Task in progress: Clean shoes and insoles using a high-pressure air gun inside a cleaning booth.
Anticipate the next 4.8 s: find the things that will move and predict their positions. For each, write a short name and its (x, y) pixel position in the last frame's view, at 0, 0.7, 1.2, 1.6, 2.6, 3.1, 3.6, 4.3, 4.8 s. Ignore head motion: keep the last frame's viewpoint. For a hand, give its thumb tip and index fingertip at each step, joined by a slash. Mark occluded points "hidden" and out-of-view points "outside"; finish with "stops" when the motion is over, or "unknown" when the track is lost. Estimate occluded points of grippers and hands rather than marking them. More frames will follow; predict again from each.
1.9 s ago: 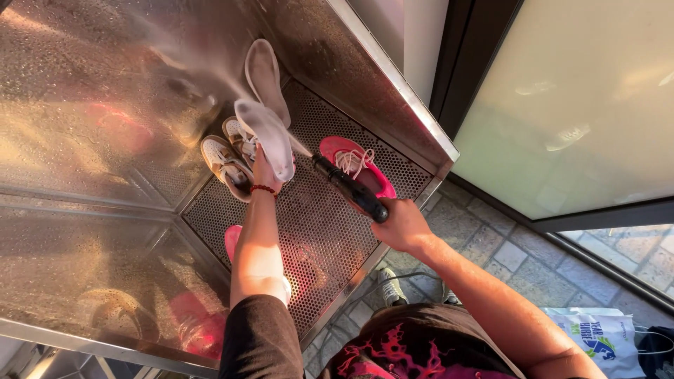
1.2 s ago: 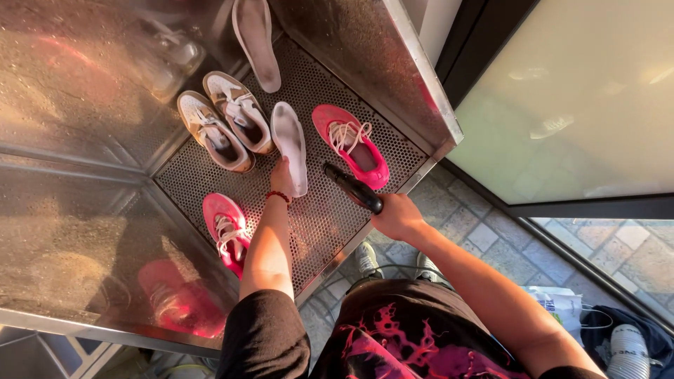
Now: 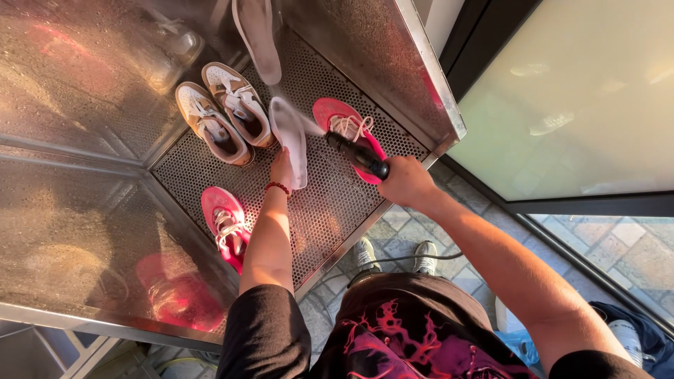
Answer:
black spray gun with yellow trigger: (361, 156) (348, 139) (353, 140) (366, 133) (366, 145) (371, 153) (371, 181) (345, 166) (348, 156)
white insole: (290, 142) (291, 144) (288, 142) (289, 142) (290, 141) (288, 129) (276, 98) (279, 106) (279, 108)
left hand: (284, 147)/(285, 146) (283, 148)/(287, 147) (278, 150)/(290, 151) (277, 149)/(289, 150) (278, 151)/(289, 150) (277, 142)/(287, 140) (275, 127)/(274, 133) (285, 152)/(281, 143) (283, 153)/(280, 145)
right hand: (385, 186)/(383, 182) (371, 163)/(373, 164) (379, 162)/(379, 162) (385, 159)/(387, 163) (389, 163)/(391, 166) (393, 181)/(390, 177) (390, 211)/(387, 199) (369, 188)/(371, 185) (374, 182)/(377, 180)

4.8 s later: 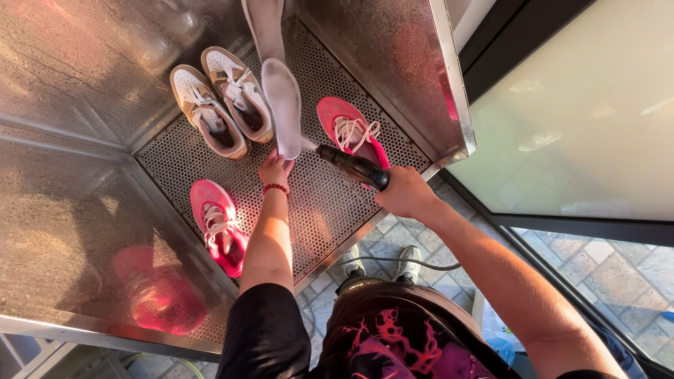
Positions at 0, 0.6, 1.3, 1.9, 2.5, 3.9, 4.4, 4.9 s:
black spray gun with yellow trigger: (358, 168) (392, 191) (399, 191) (379, 143) (327, 98) (392, 156) (368, 162) (379, 150)
white insole: (283, 108) (280, 109) (284, 163) hidden hidden (290, 186) stops
white insole: (265, 24) (265, 24) (265, 24) (264, 14) (265, 23) (291, 32) (266, 55) (262, 52)
left hand: (282, 155)/(279, 145) (286, 159)/(275, 144) (261, 198)/(254, 188) (273, 77)/(274, 74) (254, 76)/(266, 73) (291, 68)/(282, 64) (252, 75)/(269, 67) (244, 78)/(259, 68)
right hand: (383, 198)/(385, 195) (406, 219)/(407, 212) (406, 224)/(410, 222) (385, 174)/(393, 171) (344, 124)/(347, 117) (395, 191)/(395, 186) (387, 196)/(386, 183) (402, 185)/(400, 177)

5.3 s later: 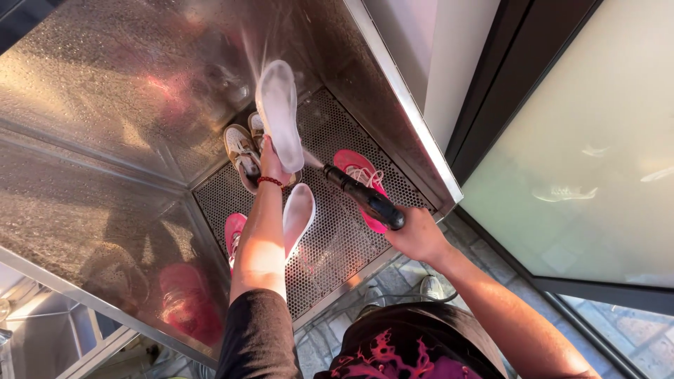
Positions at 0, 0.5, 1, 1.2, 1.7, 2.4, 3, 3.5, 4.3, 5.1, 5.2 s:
black spray gun with yellow trigger: (370, 199) (369, 201) (366, 201) (368, 207) (371, 208) (367, 191) (373, 198) (370, 213) (373, 203) (376, 192) (376, 193)
white insole: (280, 116) (287, 133) (292, 150) (285, 159) (311, 183) stops
left hand: (264, 134)/(286, 128) (270, 149)/(293, 143) (276, 164)/(296, 161) (270, 172)/(291, 166) (298, 184)/(315, 187) stops
right hand: (391, 232)/(391, 225) (387, 229)/(390, 225) (386, 228)/(387, 224) (390, 236)/(390, 229) (387, 233)/(389, 231) (379, 213)/(382, 218) (391, 223)/(392, 227) (387, 233)/(389, 238) (389, 225)/(391, 229) (394, 213)/(394, 217) (395, 213)/(395, 218)

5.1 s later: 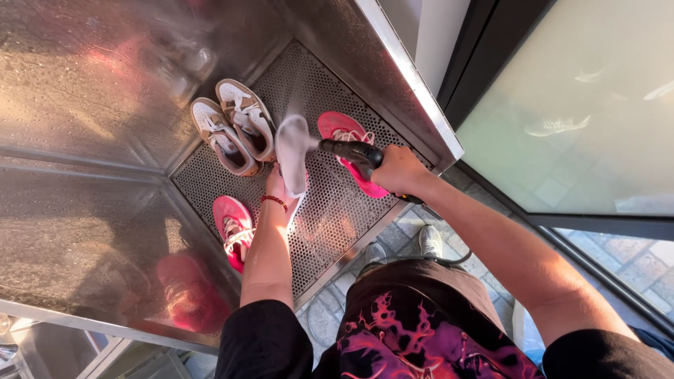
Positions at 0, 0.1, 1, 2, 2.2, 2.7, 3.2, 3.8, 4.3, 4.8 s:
black spray gun with yellow trigger: (359, 155) (359, 156) (373, 127) (342, 170) (304, 177) (309, 174) (304, 179) (294, 188) stops
white insole: (292, 155) (292, 156) (290, 141) (233, 157) (234, 199) (246, 227) (297, 191) (360, 203) (366, 205) (374, 220)
pink sneaker with white laces: (234, 232) (234, 232) (234, 232) (234, 232) (234, 232) (234, 232) (234, 232) (252, 242) (246, 244) (246, 236)
left hand: (276, 162)/(297, 161) (277, 160)/(297, 158) (282, 145)/(283, 141) (232, 173)/(239, 165) (231, 217)/(247, 205) (252, 241)/(245, 231) (310, 222)/(315, 210) (246, 250)/(244, 248) (229, 244)/(225, 240) (217, 238)/(234, 233)
right hand: (381, 175)/(382, 179) (382, 174)/(383, 180) (387, 157)/(394, 154) (352, 209)/(365, 181) (316, 205)/(330, 181) (324, 209)/(334, 170) (325, 236)/(324, 188) (395, 241)/(387, 203) (403, 236)/(391, 204) (412, 248)/(399, 219)

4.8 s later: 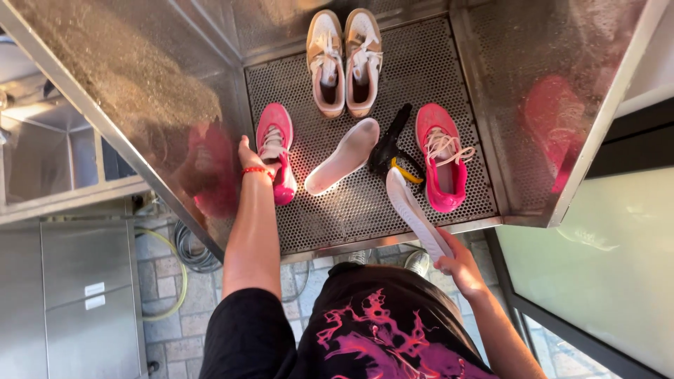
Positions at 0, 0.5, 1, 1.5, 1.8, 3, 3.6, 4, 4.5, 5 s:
white insole: (417, 216) (411, 217) (408, 213) (410, 209) (415, 202) (418, 214) (417, 203) (405, 220) (419, 209) (397, 206)
pink sneaker with white laces: (276, 153) (224, 88) (157, 47) (188, 60) (274, 88) (348, 178) (346, 167) (349, 174) (353, 180) (352, 182)
left hand: (252, 138)/(268, 143) (214, 107)/(225, 87) (151, 51)/(179, 13) (187, 76)/(219, 38) (254, 112)/(262, 109) (349, 180)/(337, 177) (368, 188)/(362, 177) (375, 192)/(371, 186) (381, 198)/(380, 195) (374, 191)/(371, 186)
right hand: (439, 261)/(438, 228) (441, 266)/(434, 229) (443, 264)/(431, 221) (444, 265)/(430, 222) (441, 258)/(432, 218) (449, 257)/(445, 211) (432, 217)/(432, 207) (403, 250)/(411, 200) (407, 222)/(410, 217) (382, 221)/(394, 193)

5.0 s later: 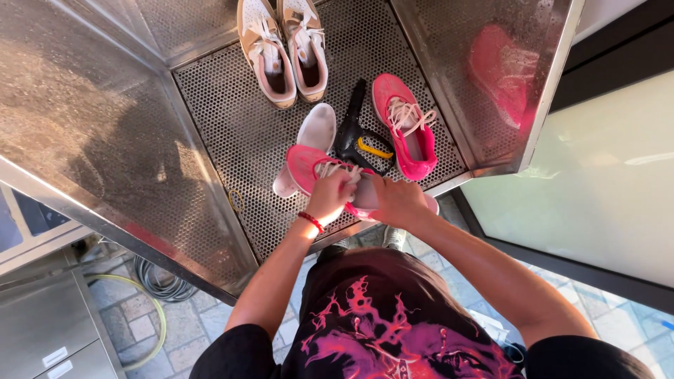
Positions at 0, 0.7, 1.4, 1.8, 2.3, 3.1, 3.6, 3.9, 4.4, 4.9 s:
pink sneaker with white laces: (332, 182) (322, 134) (319, 133) (325, 157) (314, 149) (317, 172) (323, 170) (320, 180) (324, 188) (328, 182)
left hand: (355, 187)/(351, 182) (308, 170)/(305, 131) (308, 170)/(309, 158) (312, 181)/(320, 152) (299, 174)/(315, 158) (291, 185)/(319, 166) (302, 194)/(326, 167) (295, 197)/(327, 175) (301, 207)/(333, 182) (320, 227)/(327, 183)
right hand: (370, 215)/(375, 183) (372, 211)/(374, 186) (375, 205)/(372, 195) (369, 208)/(366, 197) (367, 201)/(362, 196) (378, 249)/(380, 245) (377, 252)/(375, 243) (389, 275)/(378, 266) (388, 272)/(387, 264) (372, 250)/(355, 239)

